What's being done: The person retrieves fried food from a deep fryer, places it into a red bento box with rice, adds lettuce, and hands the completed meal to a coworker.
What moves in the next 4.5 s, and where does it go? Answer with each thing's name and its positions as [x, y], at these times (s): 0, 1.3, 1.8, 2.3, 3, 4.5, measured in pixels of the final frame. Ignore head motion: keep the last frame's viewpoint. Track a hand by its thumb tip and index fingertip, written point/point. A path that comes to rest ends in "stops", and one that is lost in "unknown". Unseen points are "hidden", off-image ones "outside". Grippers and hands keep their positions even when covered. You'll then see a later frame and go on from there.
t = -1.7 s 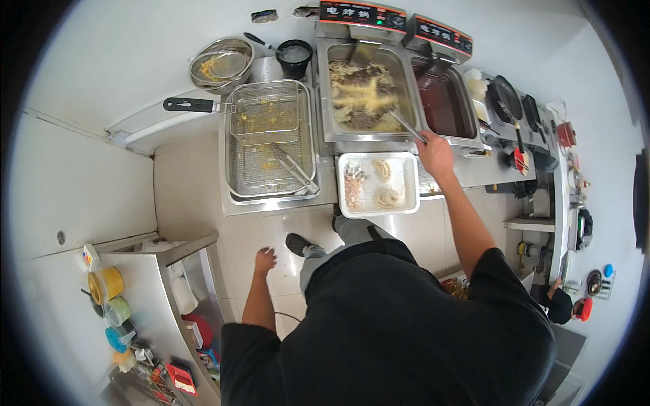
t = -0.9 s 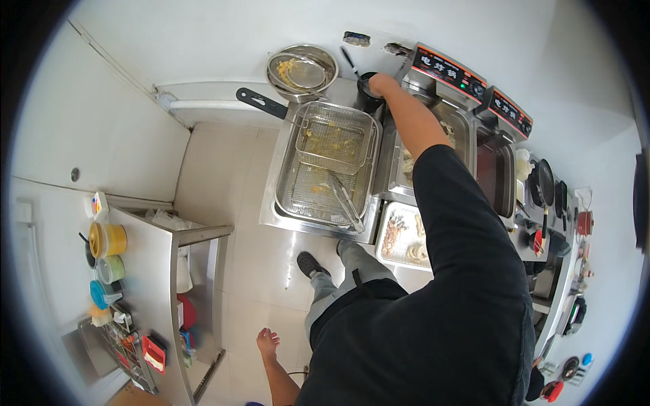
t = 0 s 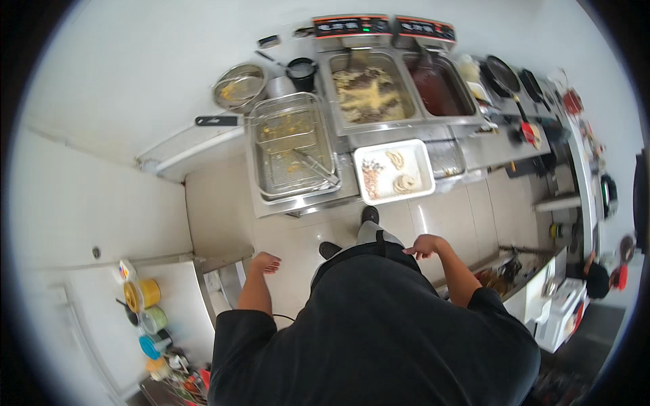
left hand: [280, 258]/[278, 263] [309, 290]/[310, 283] unknown
right hand: [403, 255]/[413, 257] [441, 285]/[443, 285] [447, 250]/[445, 252] [442, 284]/[443, 282] [442, 268]/[441, 269] [438, 258]/[439, 254]

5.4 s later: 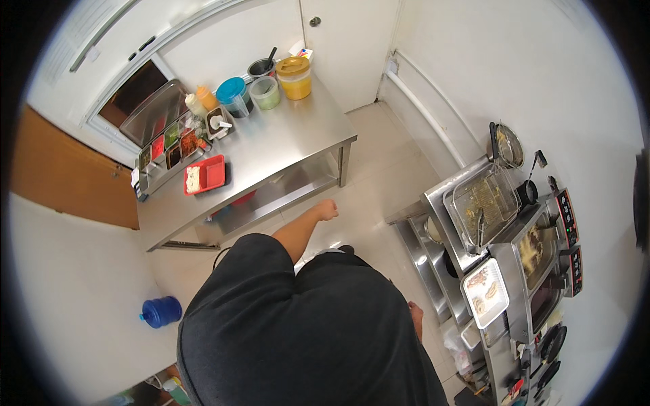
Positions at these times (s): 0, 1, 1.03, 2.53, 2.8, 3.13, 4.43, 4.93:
left hand: [337, 215]/[334, 210] [347, 203]/[339, 204] [350, 203]/[342, 205] [456, 324]/[436, 339] [484, 373]/[475, 380] [427, 376]/[445, 372] [349, 234]/[339, 230] [436, 338]/[437, 333]
right hand: [412, 300]/[408, 300] [392, 305]/[387, 307] [391, 308]/[386, 310] [441, 349]/[460, 348] [444, 379]/[445, 358] [435, 393]/[449, 366] [348, 363]/[344, 358] [409, 373]/[405, 370]

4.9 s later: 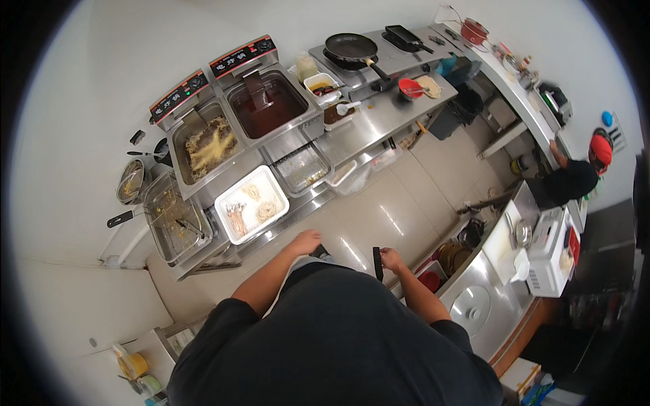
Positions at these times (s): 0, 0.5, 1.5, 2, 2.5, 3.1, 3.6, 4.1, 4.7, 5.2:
large steel tongs: [190, 227] [190, 227] [190, 227] [190, 227] [194, 225] [176, 197] [192, 230] [196, 232] [167, 243] [168, 200]
left hand: [321, 239]/[320, 235] [303, 241]/[300, 242] [311, 292]/[311, 295] [286, 307]/[286, 309] [236, 306]/[238, 305] [231, 289]/[231, 288] [240, 273]/[241, 275] [249, 281]/[251, 283] [260, 296]/[262, 297] [270, 309]/[273, 310]
right hand: [377, 252]/[375, 254] [395, 283]/[396, 280] [383, 223]/[385, 223] [272, 228]/[275, 224] [192, 225]/[196, 219] [181, 203]/[186, 200] [199, 236]/[202, 219] [204, 236]/[198, 211] [180, 241]/[180, 233] [170, 195]/[168, 187]

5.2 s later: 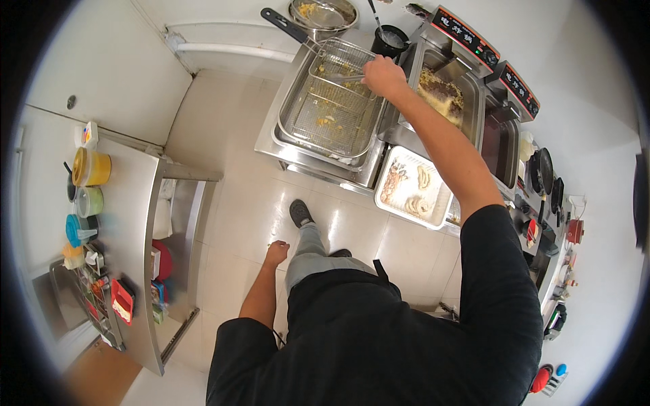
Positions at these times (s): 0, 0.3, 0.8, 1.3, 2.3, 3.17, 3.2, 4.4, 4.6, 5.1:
steel bowl of batter: hidden hidden hidden hidden [316, 243] [341, 212] [342, 212] [300, 153] [263, 144] [155, 174]
crumpled white tissue: [347, 161] [347, 161] [348, 164] [367, 237] [301, 207] [389, 193] [390, 194] [352, 153] [311, 136] [181, 164]
left hand: [288, 244]/[286, 245] [295, 206]/[295, 208] [307, 168]/[306, 167] [309, 164]/[307, 159] [278, 257]/[280, 263] [303, 225]/[307, 227] [304, 225]/[307, 227] [256, 165]/[261, 164] [224, 164]/[232, 162] [148, 202]/[154, 200]
right hand: [361, 79]/[366, 71] [349, 108]/[355, 104] [351, 165]/[355, 171] [371, 232]/[375, 232] [300, 204]/[294, 194] [385, 186]/[388, 186] [385, 186]/[388, 187] [353, 147]/[352, 144] [313, 132]/[313, 130] [180, 162]/[183, 158]

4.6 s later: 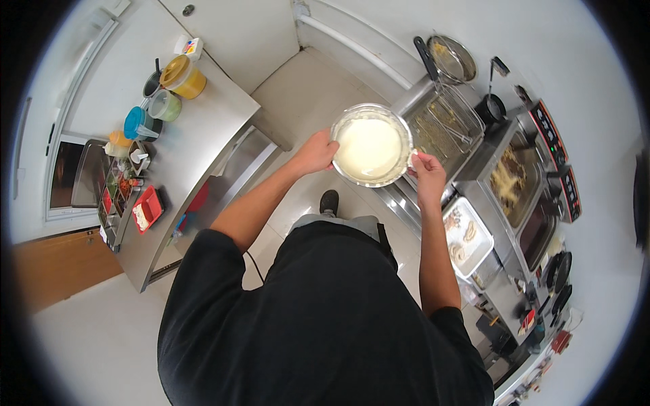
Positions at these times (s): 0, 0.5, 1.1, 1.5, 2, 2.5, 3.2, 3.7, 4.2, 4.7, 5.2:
steel bowl of batter: [372, 145] [250, 117] [231, 106] [227, 105] [232, 110] [232, 109] [236, 112] stops
crumpled white tissue: [412, 158] [283, 122] [253, 110] [250, 94] [259, 95] [261, 98] [254, 85] [260, 88] [265, 97] [255, 87] [240, 80]
left hand: [334, 144]/[338, 145] [231, 137]/[237, 139] [225, 127]/[223, 131] [217, 125]/[215, 128] [216, 129]/[215, 132] [214, 129]/[209, 124] [214, 127]/[211, 119] [215, 126]/[210, 122] [217, 123]/[209, 122] [235, 83]/[239, 81] [233, 83]/[237, 81]
right hand: [413, 155]/[412, 154] [282, 119]/[285, 118] [249, 109]/[252, 110] [249, 93]/[253, 94] [257, 96]/[263, 97] [259, 95]/[262, 96] [249, 84]/[254, 84] [254, 84]/[259, 86] [263, 93]/[267, 95] [253, 84]/[260, 85] [241, 80]/[247, 79]

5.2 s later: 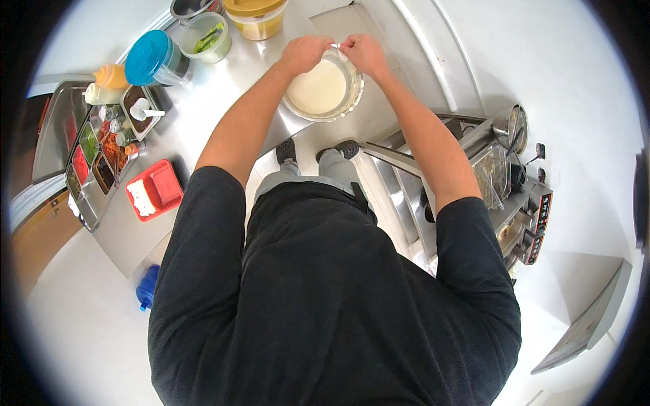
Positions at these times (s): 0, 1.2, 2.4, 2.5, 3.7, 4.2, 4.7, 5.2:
crumpled white tissue: [337, 47] [364, 78] [377, 83] [380, 83] [369, 106] [356, 124] [363, 109] [361, 62]
left hand: [329, 48]/[331, 44] [320, 51]/[320, 49] [323, 54]/[323, 51] [323, 54]/[323, 51] [317, 56]/[317, 53] [313, 57]/[312, 55] [305, 62]/[315, 46] [310, 59]/[318, 48]
right hand: [341, 48]/[345, 49] [366, 77]/[368, 81] [381, 81]/[381, 78] [382, 81]/[381, 77] [369, 97]/[371, 98] [360, 113]/[362, 114] [365, 107]/[366, 109] [360, 65]/[363, 62]

